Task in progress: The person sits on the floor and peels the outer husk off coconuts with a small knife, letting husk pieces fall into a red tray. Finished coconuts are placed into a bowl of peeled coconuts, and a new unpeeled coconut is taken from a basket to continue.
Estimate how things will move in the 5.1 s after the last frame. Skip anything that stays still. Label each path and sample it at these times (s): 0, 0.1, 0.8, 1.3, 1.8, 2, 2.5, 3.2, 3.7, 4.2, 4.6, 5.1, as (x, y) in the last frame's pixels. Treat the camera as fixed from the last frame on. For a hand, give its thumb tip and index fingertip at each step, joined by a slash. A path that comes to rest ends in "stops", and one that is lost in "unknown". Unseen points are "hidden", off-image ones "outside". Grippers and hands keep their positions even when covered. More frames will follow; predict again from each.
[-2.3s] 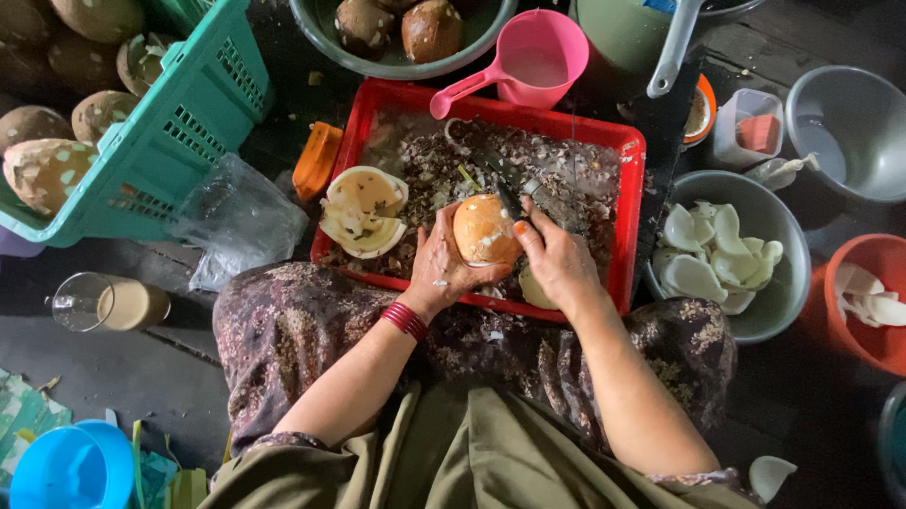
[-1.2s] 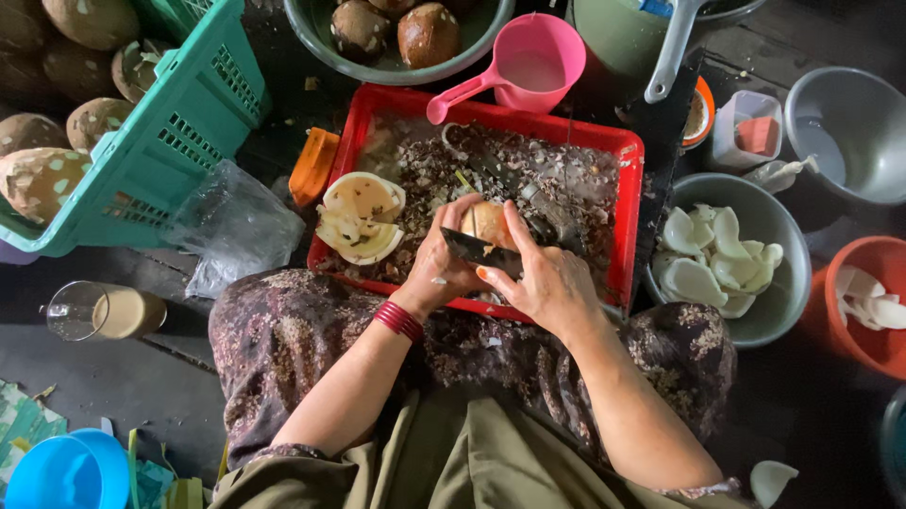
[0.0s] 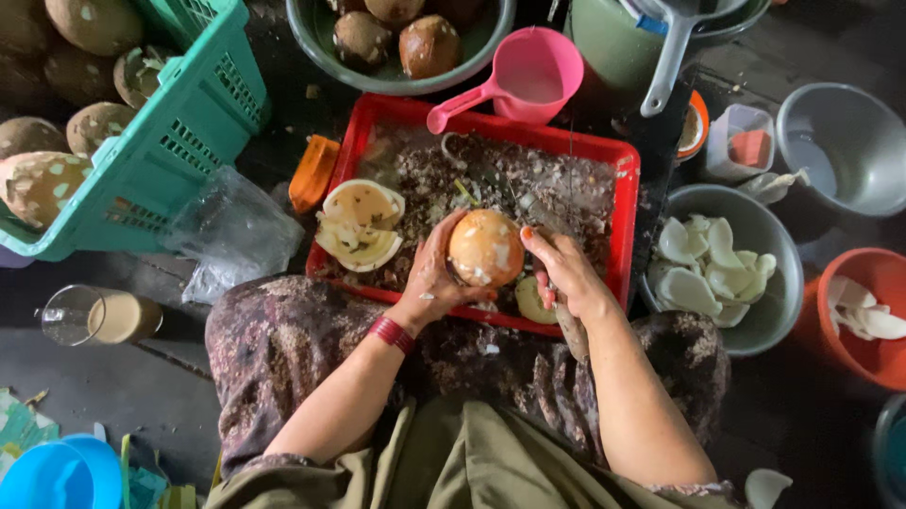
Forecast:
large dark knife with wooden handle: (552, 276) (553, 275) (519, 262) (506, 262) (507, 248) (543, 275) (513, 275) (517, 239) (508, 274) (515, 264) (545, 273) (518, 259)
left hand: (496, 299)/(464, 210) (499, 298)/(460, 215) (501, 289)/(466, 203) (496, 287)/(470, 204) (497, 289)/(472, 211) (489, 295)/(482, 216) (495, 294)/(475, 210) (497, 299)/(482, 218) (502, 291)/(477, 207) (508, 284)/(473, 208) (510, 291)/(465, 207) (505, 280)/(477, 207)
right hand: (526, 231)/(519, 247) (524, 232)/(517, 252) (494, 267)/(520, 208) (485, 267)/(515, 205) (487, 250)/(512, 225) (526, 220)/(508, 233) (489, 291)/(512, 216) (499, 237)/(519, 222) (482, 288)/(528, 218) (495, 265)/(525, 216) (542, 231)/(522, 247) (496, 266)/(526, 217)

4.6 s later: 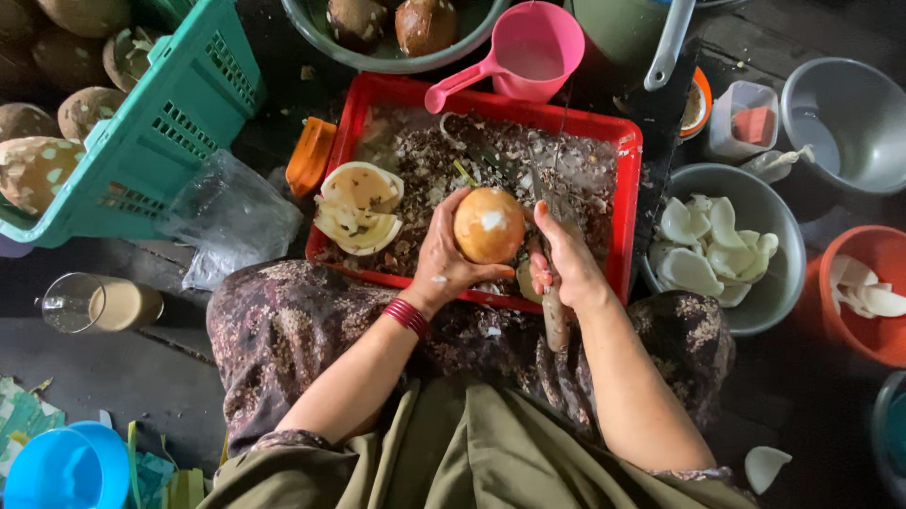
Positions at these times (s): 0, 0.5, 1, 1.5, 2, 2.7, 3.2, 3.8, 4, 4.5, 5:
large dark knife with wooden handle: (546, 254) (520, 240) (543, 257) (554, 255) (548, 266) (511, 244) (541, 260) (509, 249) (519, 234) (557, 255) (553, 258)
left hand: (511, 272)/(465, 188) (506, 262)/(477, 188) (512, 256)/(493, 191) (487, 272)/(467, 188) (498, 282)/(456, 183) (499, 270)/(465, 194) (492, 266)/(466, 190) (497, 274)/(474, 191) (496, 275)/(471, 191) (508, 263)/(470, 189) (508, 262)/(474, 187)
right hand: (543, 211)/(523, 229) (497, 247)/(527, 197) (528, 192)/(519, 232) (549, 196)/(526, 213) (526, 214)/(512, 225) (489, 245)/(505, 192) (536, 209)/(531, 237) (490, 258)/(524, 198) (493, 235)/(523, 194) (538, 209)/(531, 237) (533, 210)/(523, 232)

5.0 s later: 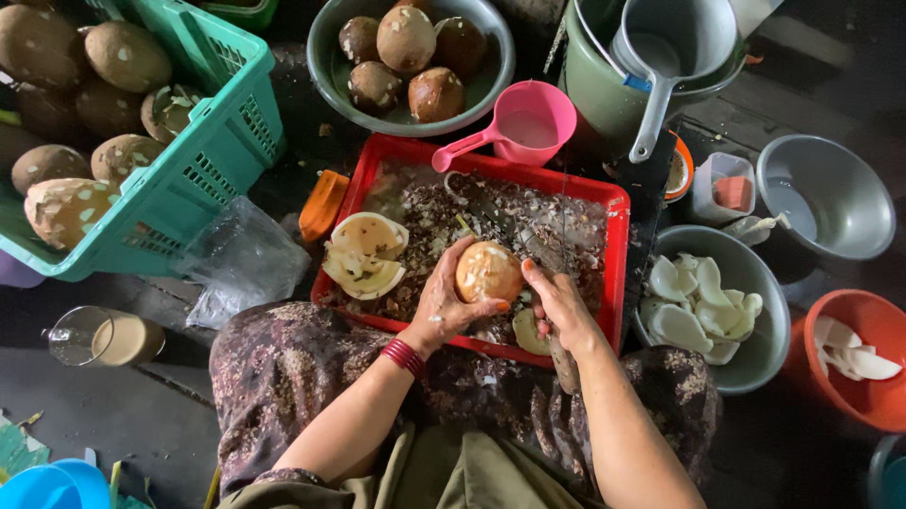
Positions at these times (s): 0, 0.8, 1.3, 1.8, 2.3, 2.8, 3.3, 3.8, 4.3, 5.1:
large dark knife with wooden handle: (548, 308) (550, 311) (524, 291) (508, 290) (514, 298) (509, 287) (537, 285) (511, 300) (537, 309) (544, 315)
left hand: (505, 311)/(473, 239) (504, 327)/(472, 243) (503, 332)/(476, 239) (508, 308)/(467, 238) (507, 311)/(481, 228) (506, 313)/(483, 238) (510, 305)/(468, 244) (498, 316)/(476, 239) (498, 323)/(489, 249) (495, 324)/(469, 245)
right hand: (529, 262)/(519, 282) (533, 266)/(525, 283) (503, 282)/(512, 258) (489, 292)/(516, 246) (493, 292)/(524, 238) (491, 289)/(521, 248) (523, 254)/(529, 236) (488, 309)/(515, 249) (522, 250)/(511, 260) (522, 263)/(511, 280)

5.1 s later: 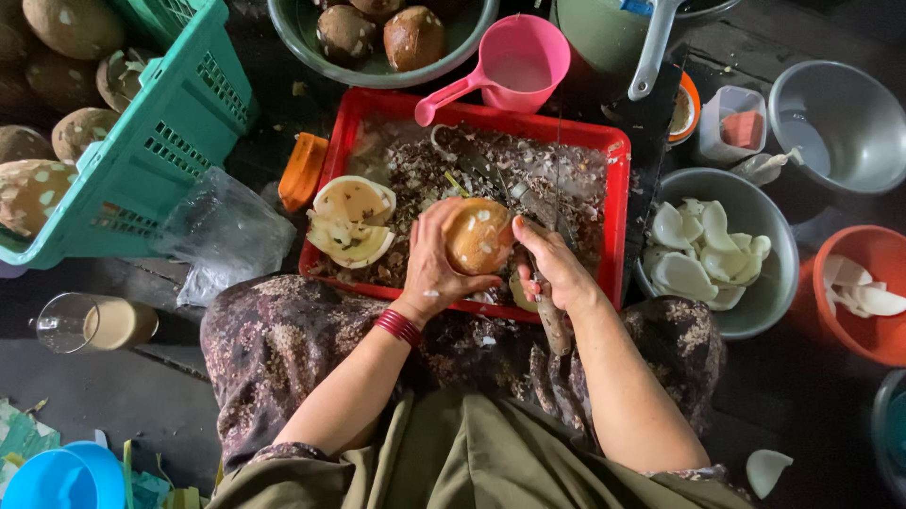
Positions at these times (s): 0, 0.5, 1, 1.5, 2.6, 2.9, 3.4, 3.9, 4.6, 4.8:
large dark knife with wooden handle: (541, 271) (508, 241) (575, 210) (552, 184) stops
small metal scraping knife: hidden hidden hidden hidden hidden (528, 181) (519, 198) (503, 195) (505, 194) (470, 213)
left hand: (493, 284)/(461, 203) (501, 273)/(454, 203) (500, 284)/(479, 212) (499, 278)/(473, 208) (493, 284)/(453, 203) (493, 286)/(461, 207) (504, 279)/(464, 202) (496, 267)/(467, 204) (493, 273)/(474, 208) (487, 244)/(472, 197)
right hand: (518, 219)/(507, 237) (492, 248)/(514, 207) (575, 222)/(599, 186) (591, 194)/(585, 187) (534, 235)/(536, 221) (538, 219)/(534, 222) (519, 211)/(515, 195) (504, 214)/(491, 208) (502, 209)/(493, 206) (493, 221)/(491, 212)

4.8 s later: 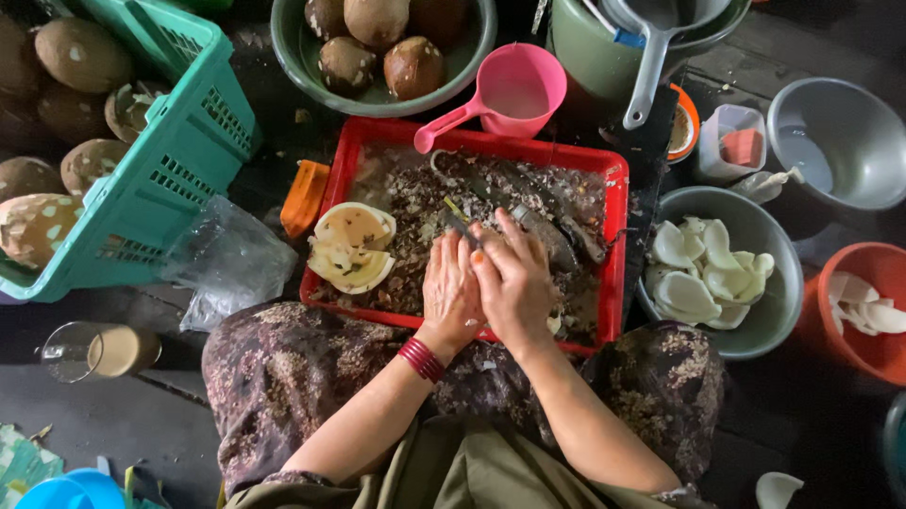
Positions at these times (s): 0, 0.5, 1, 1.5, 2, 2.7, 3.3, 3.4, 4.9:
small metal scraping knife: (470, 236) (494, 240) (503, 225) (466, 238) (503, 218) (511, 222) (499, 215) (507, 230) (483, 234)
left hand: (487, 267)/(471, 222) (501, 266)/(478, 218) (483, 289)/(475, 223) (490, 265)/(485, 217) (492, 296)/(473, 229) (502, 297)/(468, 226) (494, 294)/(488, 232) (486, 299)/(488, 232) (498, 288)/(470, 219)
right hand: (493, 244)/(491, 234) (497, 242)/(494, 229) (499, 244)/(487, 249) (488, 247)/(490, 230) (505, 235)/(494, 238) (505, 241)/(500, 242) (502, 240)/(491, 238) (515, 231)/(499, 230) (497, 251)/(493, 248)

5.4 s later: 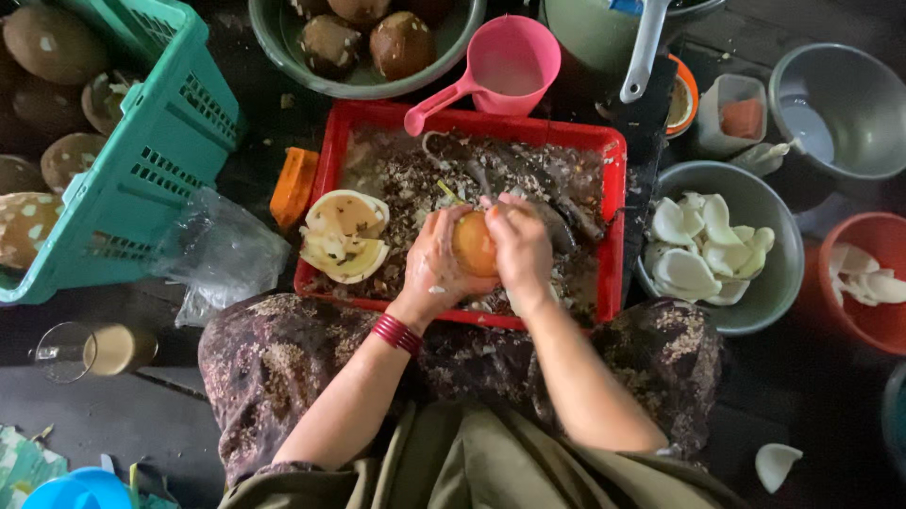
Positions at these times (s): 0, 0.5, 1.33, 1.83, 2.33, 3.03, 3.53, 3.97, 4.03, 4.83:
small metal scraping knife: (488, 197) (494, 196) (477, 217) (495, 197) (540, 192) (548, 191) (497, 220) (449, 248) (471, 224) hidden
left hand: (497, 282)/(471, 207) (491, 276)/(471, 213) (485, 254)/(472, 200) (495, 283)/(473, 207) unknown
right hand: (495, 224)/(490, 216) (495, 212)/(485, 202) (485, 236)/(481, 220) (502, 218)/(489, 213) (550, 197)/(531, 192) (555, 200)/(534, 195) (493, 235)/(491, 220) (480, 240)/(479, 226) (481, 236)/(480, 222) (489, 239)/(485, 230)

